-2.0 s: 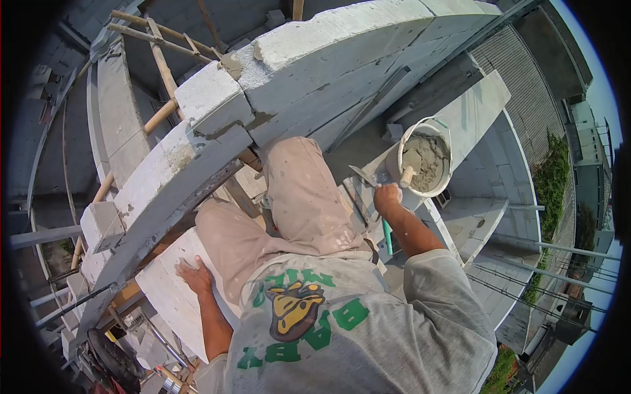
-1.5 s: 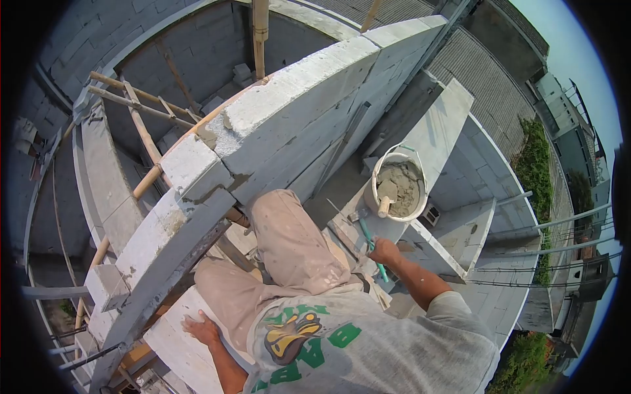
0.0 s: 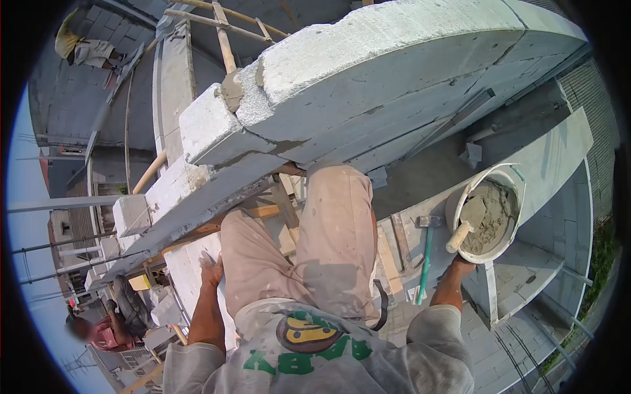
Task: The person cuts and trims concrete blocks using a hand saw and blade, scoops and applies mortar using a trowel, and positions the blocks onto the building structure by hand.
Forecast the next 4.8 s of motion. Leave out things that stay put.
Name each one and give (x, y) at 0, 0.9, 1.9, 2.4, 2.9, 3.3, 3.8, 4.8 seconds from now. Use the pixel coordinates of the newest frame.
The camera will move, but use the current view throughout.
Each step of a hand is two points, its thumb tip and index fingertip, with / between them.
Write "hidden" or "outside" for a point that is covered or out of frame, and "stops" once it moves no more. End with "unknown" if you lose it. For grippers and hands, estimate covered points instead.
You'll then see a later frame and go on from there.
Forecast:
right hand: (468, 244)/(470, 247) (380, 208)/(383, 204) (295, 189)/(301, 176) (298, 187)/(305, 172) (292, 191)/(304, 175) (301, 187)/(310, 172) (299, 188)/(308, 173) (306, 187)/(309, 176)

